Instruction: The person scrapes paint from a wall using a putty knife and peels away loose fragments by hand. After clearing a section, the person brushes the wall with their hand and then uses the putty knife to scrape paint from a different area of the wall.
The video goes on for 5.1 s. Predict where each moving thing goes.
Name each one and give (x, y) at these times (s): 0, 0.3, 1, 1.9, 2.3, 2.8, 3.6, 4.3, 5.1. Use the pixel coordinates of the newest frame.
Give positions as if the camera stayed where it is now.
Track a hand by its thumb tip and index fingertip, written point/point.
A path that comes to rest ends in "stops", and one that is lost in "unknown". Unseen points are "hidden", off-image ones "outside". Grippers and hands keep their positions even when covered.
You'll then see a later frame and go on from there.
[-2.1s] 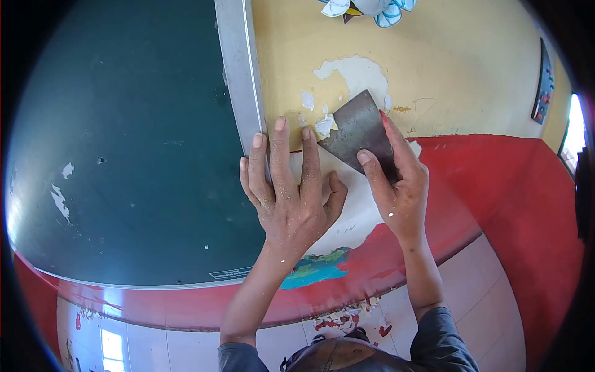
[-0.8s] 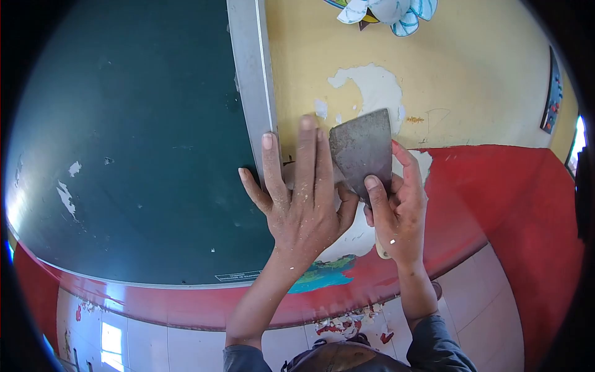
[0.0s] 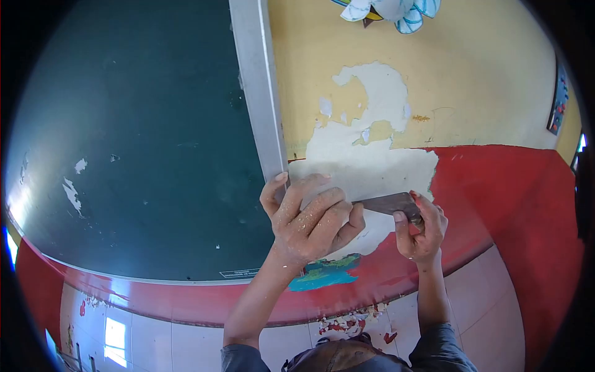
metal putty knife with cream handle: (400, 206) (396, 200) (402, 195) (416, 194) (422, 194) (420, 193) (410, 80) (398, 76) (418, 104)
left hand: (343, 202)/(341, 214) (344, 191)/(347, 165) (357, 149)/(362, 137) (360, 149)/(362, 145) (368, 154)/(366, 130) (376, 158)/(372, 124) (383, 156)/(351, 128) (382, 157)/(352, 126) (382, 152)/(363, 131)
right hand: (399, 210)/(411, 189) (399, 205)/(412, 173) (404, 199)/(424, 172) unknown

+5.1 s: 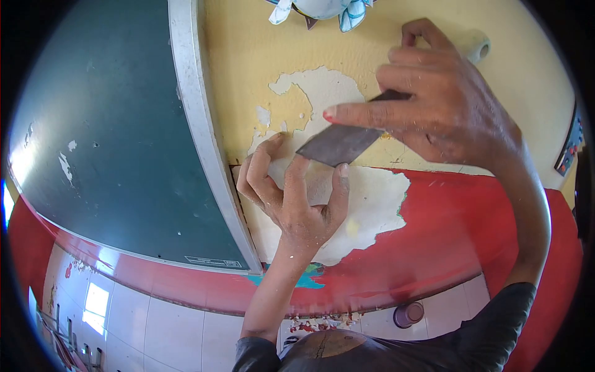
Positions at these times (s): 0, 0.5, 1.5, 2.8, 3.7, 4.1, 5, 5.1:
metal putty knife with cream handle: (372, 119) (392, 99) (394, 135) (390, 106) (388, 120) (404, 113) (436, 164) (421, 162)
left hand: (336, 168)/(311, 143) (316, 181)/(304, 147) (328, 212)/(317, 208) (336, 195)/(324, 167) (335, 195)/(324, 169) (334, 195)/(324, 169) (345, 202)/(355, 187) (343, 214)/(351, 211)
right hand: (388, 112)/(340, 110) (410, 106)/(386, 61) (417, 129)/(397, 111) (407, 107)/(382, 81) (410, 126)/(383, 98) (423, 124)/(405, 89) (441, 174)/(456, 137) (426, 175)/(443, 137)

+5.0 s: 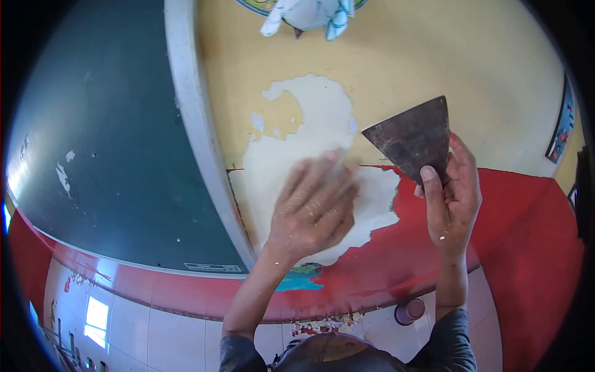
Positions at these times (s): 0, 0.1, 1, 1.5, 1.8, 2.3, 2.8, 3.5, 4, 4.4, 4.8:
metal putty knife with cream handle: (423, 158) (408, 157) (359, 175) (320, 201) (317, 201) (320, 211) (323, 205) (333, 194) (329, 190) (331, 189) (359, 145)
left hand: (338, 200)/(346, 185) (336, 212)/(344, 208) (265, 187)/(254, 153) stops
right hand: (428, 167)/(440, 131) (413, 169)/(428, 132) (362, 185)/(384, 149) (320, 206)/(351, 169) (318, 205)/(350, 170) (320, 211)/(353, 177) (325, 207)/(358, 173) (335, 202)/(370, 167) (329, 197)/(365, 162) (329, 196)/(365, 159) (363, 161)/(388, 119)

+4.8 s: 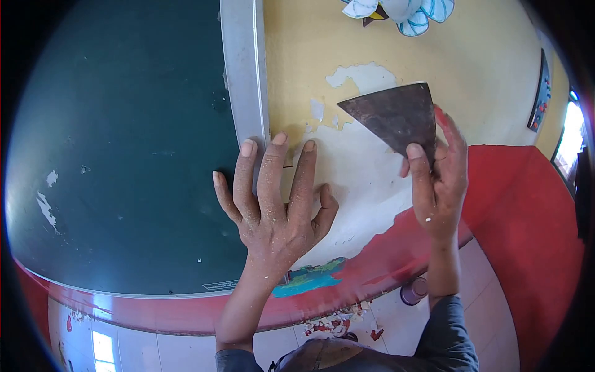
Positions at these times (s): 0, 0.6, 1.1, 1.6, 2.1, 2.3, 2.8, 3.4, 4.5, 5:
metal putty knife with cream handle: (409, 132) (425, 114) (419, 105) (390, 124) (398, 139) (375, 168) (371, 165) (363, 182) (397, 143) (392, 157)
right hand: (414, 147)/(435, 108) (416, 125)/(425, 86) (414, 124)/(417, 83) (408, 125)/(408, 82) (403, 145)/(411, 110) (380, 178)/(372, 164) (375, 183)/(360, 166) (378, 183)/(360, 166) (393, 165)/(376, 136) (390, 173)/(375, 140)

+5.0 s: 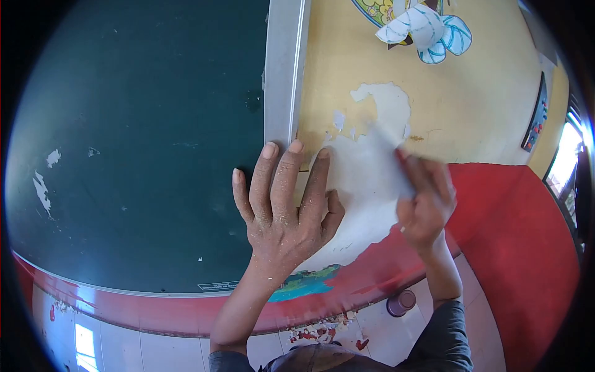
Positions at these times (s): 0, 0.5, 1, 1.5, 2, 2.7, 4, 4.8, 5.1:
metal putty knife with cream handle: (400, 169) (366, 192) (370, 190) (365, 185) (374, 173) (414, 225) (395, 249) (404, 246) (406, 245)
left hand: (318, 191)/(321, 159) (299, 188)/(309, 165) (291, 189)/(301, 161) (289, 189)/(305, 158) (287, 193)/(300, 152) (324, 162)/(336, 130) (327, 126)/(331, 123) (314, 137)/(335, 132) (329, 134)/(337, 133)
right hand: (396, 184)/(387, 153) (376, 187)/(361, 170) (377, 182)/(359, 170) (383, 168)/(369, 148) (394, 172)/(377, 138) (407, 229)/(404, 218) (388, 252)/(384, 247) (397, 249)/(394, 248) (400, 248)/(397, 248)

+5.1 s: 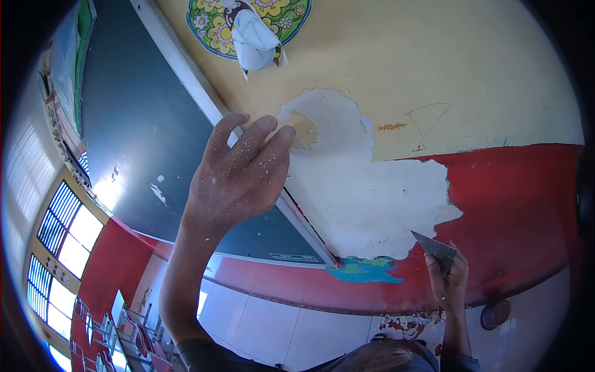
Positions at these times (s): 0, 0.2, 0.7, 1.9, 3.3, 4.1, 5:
metal putty knife with cream handle: (441, 254) (441, 254) (431, 258) (418, 266) (423, 247) (451, 228) (455, 212)
left hand: (274, 153)/(277, 151) (277, 152)/(279, 150) (275, 146)/(277, 148) (376, 255)/(369, 242) (410, 254)/(428, 244) (436, 239)/(456, 226) (443, 247)/(451, 226)
right hand: (431, 256)/(429, 254) (431, 257)/(429, 255) (421, 260)/(419, 256) (411, 274)/(409, 267) (417, 279)/(408, 270) (442, 278)/(457, 243) (449, 269)/(465, 232)

